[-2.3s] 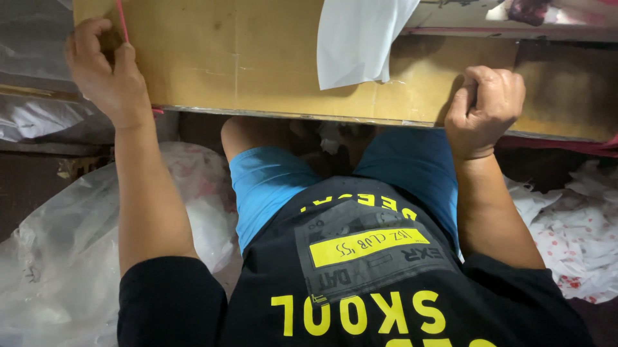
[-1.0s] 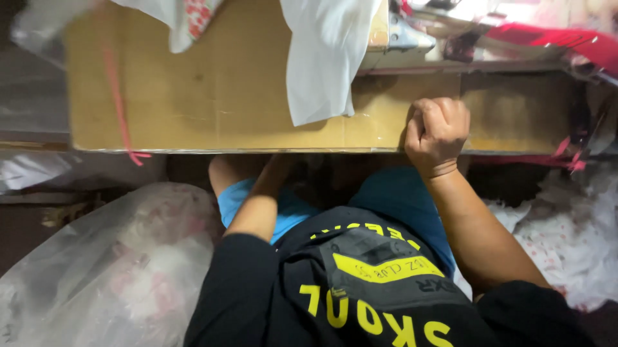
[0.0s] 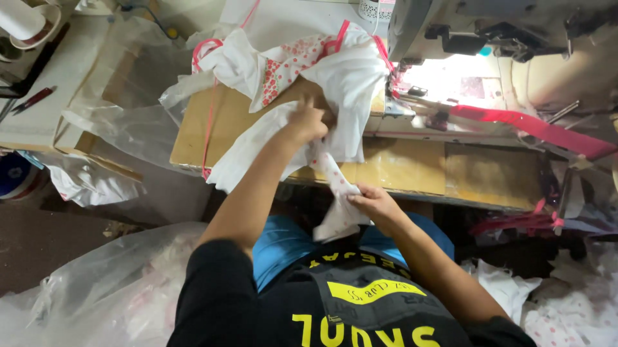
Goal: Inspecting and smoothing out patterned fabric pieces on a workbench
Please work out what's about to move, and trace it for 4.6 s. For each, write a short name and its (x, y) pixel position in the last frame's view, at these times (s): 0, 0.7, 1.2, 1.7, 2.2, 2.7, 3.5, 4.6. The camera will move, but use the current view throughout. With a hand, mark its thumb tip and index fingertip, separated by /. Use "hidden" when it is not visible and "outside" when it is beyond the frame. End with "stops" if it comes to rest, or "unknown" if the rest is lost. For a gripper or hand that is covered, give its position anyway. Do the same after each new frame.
white floral garment with pink trim: (323, 67) (323, 67) (324, 60) (310, 44) stops
white floral fabric piece: (304, 154) (273, 160) (280, 165) (287, 169) (307, 163) (300, 161) (346, 151) (371, 144)
left hand: (324, 127)/(329, 111) (239, 115)/(239, 108) (329, 137)/(327, 127) (272, 142)/(278, 131) (286, 127)/(290, 110) (286, 111)/(292, 106) (363, 103)/(370, 100) (374, 124)/(374, 110)
right hand: (346, 198)/(345, 196) (337, 204)/(333, 194) (334, 216)/(332, 213) (332, 208)/(327, 206) (350, 198)/(344, 191) (355, 189)/(353, 187) (369, 165)/(367, 157) (410, 144)/(414, 132)

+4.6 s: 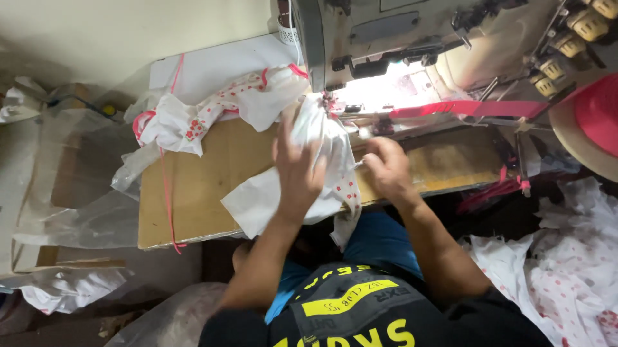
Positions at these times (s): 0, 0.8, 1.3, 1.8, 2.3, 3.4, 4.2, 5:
white floral fabric piece: (328, 169) (321, 141) (313, 135) (322, 143) (337, 160) (290, 109) (291, 86) (356, 180)
left hand: (323, 152)/(319, 140) (302, 123)/(289, 102) (343, 229)/(342, 220) (338, 206)/(343, 206) (330, 209)/(341, 204) (321, 131)/(316, 120) (284, 84)/(285, 69) (310, 243)/(312, 235)
right hand: (366, 156)/(366, 143) (345, 170)/(347, 174) (344, 156)/(344, 157) (355, 196)/(359, 184) (362, 152)/(357, 150) (348, 154)/(346, 156) (339, 147)/(332, 130) (402, 171)/(410, 171)

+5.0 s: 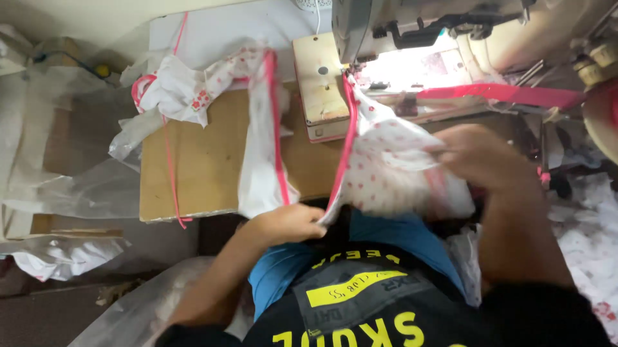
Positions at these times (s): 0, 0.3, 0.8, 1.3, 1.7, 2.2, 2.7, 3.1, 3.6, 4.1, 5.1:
white floral fabric piece: (372, 164) (244, 175) (275, 147) (291, 143) (317, 141) (329, 136) (319, 114) (310, 104) (316, 81) (268, 76) (268, 76)
bundle of white floral fabric pieces: (468, 255) (468, 255) (468, 255) (468, 255) (468, 255) (468, 255) (468, 255) (468, 255) (468, 255) (468, 255) (585, 275)
left hand: (319, 226)/(320, 218) (306, 196)/(314, 182) (306, 142)/(307, 136) (334, 125)/(345, 108) (344, 108)/(344, 92) (318, 113)/(319, 107) (317, 97)/(316, 76) (303, 147)/(309, 144) (334, 153)/(342, 120) (463, 298)/(463, 329) (284, 159)/(288, 142)
right hand: (424, 158)/(431, 158) (280, 141)/(272, 137) (307, 173)/(311, 166) (367, 163)/(366, 163) (385, 143)/(386, 141) (371, 168)/(371, 174) (363, 157)/(360, 147) (360, 131)/(360, 111) (423, 157)/(418, 142) (555, 276)/(558, 267) (465, 259)/(500, 244)

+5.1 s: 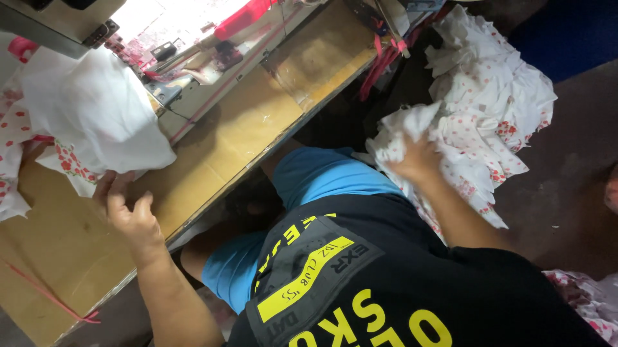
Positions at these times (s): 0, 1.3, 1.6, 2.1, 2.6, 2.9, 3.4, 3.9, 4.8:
bundle of white floral fabric pieces: (435, 164) (512, 200) (431, 155) (65, 267) outside (8, 292) stops
white floral fabric piece: hidden hidden hidden hidden hidden (35, 220) outside (76, 329) (194, 163)
left hand: (145, 194)/(132, 176) (98, 169)/(76, 160) (169, 210)/(133, 185) (44, 330)/(42, 301) (45, 276)/outside outside outside outside (161, 112)/(136, 85)
right hand: (388, 160)/(409, 127) (550, 146)/(549, 116) (406, 57)/(396, 23) (98, 117)/(70, 84) (110, 200)/(101, 202) (121, 205)/(122, 208) outside (119, 258)/(91, 256) (231, 146)/(235, 151)

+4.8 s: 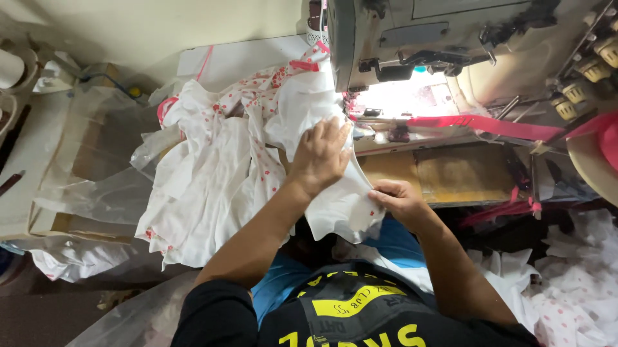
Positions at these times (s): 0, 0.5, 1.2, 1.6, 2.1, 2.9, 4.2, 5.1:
white floral fabric piece: (338, 188) (343, 169) (338, 143) (340, 144) (344, 158) (325, 128) (326, 179) (268, 176)
left hand: (347, 148)/(348, 125) (339, 159)/(338, 146) (318, 110)/(311, 90) (331, 197)/(336, 194) (332, 206)/(342, 193) (322, 105)/(321, 90) (335, 173)/(329, 152) (282, 215)/(282, 222)
right hand: (368, 195)/(368, 199) (369, 179)/(366, 182) (361, 167)/(362, 176) (352, 167)/(354, 162) (398, 159)/(394, 148) (359, 157)/(358, 165) (336, 202)/(333, 195) (311, 210)/(311, 193)

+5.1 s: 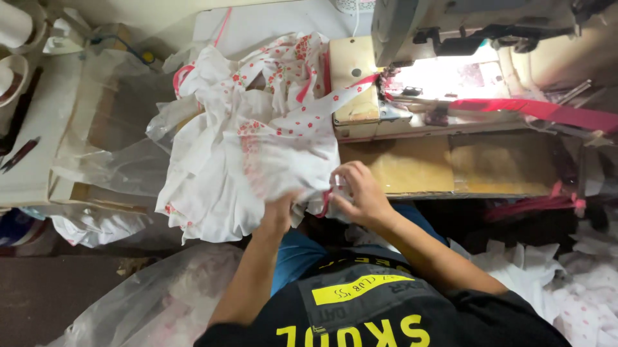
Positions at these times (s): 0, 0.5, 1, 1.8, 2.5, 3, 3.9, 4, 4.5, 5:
white floral fabric piece: (290, 154) (349, 142) (363, 137) (355, 134) (352, 132) (345, 87) (319, 79) stops
white floral fabric piece: hidden hidden hidden hidden hidden hidden (256, 175) (247, 174) (249, 199) (352, 172)
left hand: (300, 195)/(298, 202) (367, 128)/(365, 114) (366, 116)/(364, 115) (348, 61)/(348, 56) (329, 173)/(333, 172) (336, 85)/(334, 80) (244, 177)/(240, 168) (227, 177)/(224, 168) (180, 177)/(178, 173) (257, 182)/(257, 168)
right hand: (336, 193)/(337, 175) (385, 172)/(386, 174) (415, 146)/(416, 149) (386, 147)/(385, 145) (395, 157)/(401, 144) (390, 117)/(386, 109) (310, 137)/(303, 134) (302, 152)/(296, 149) (291, 168)/(297, 162) (374, 161)/(373, 158)

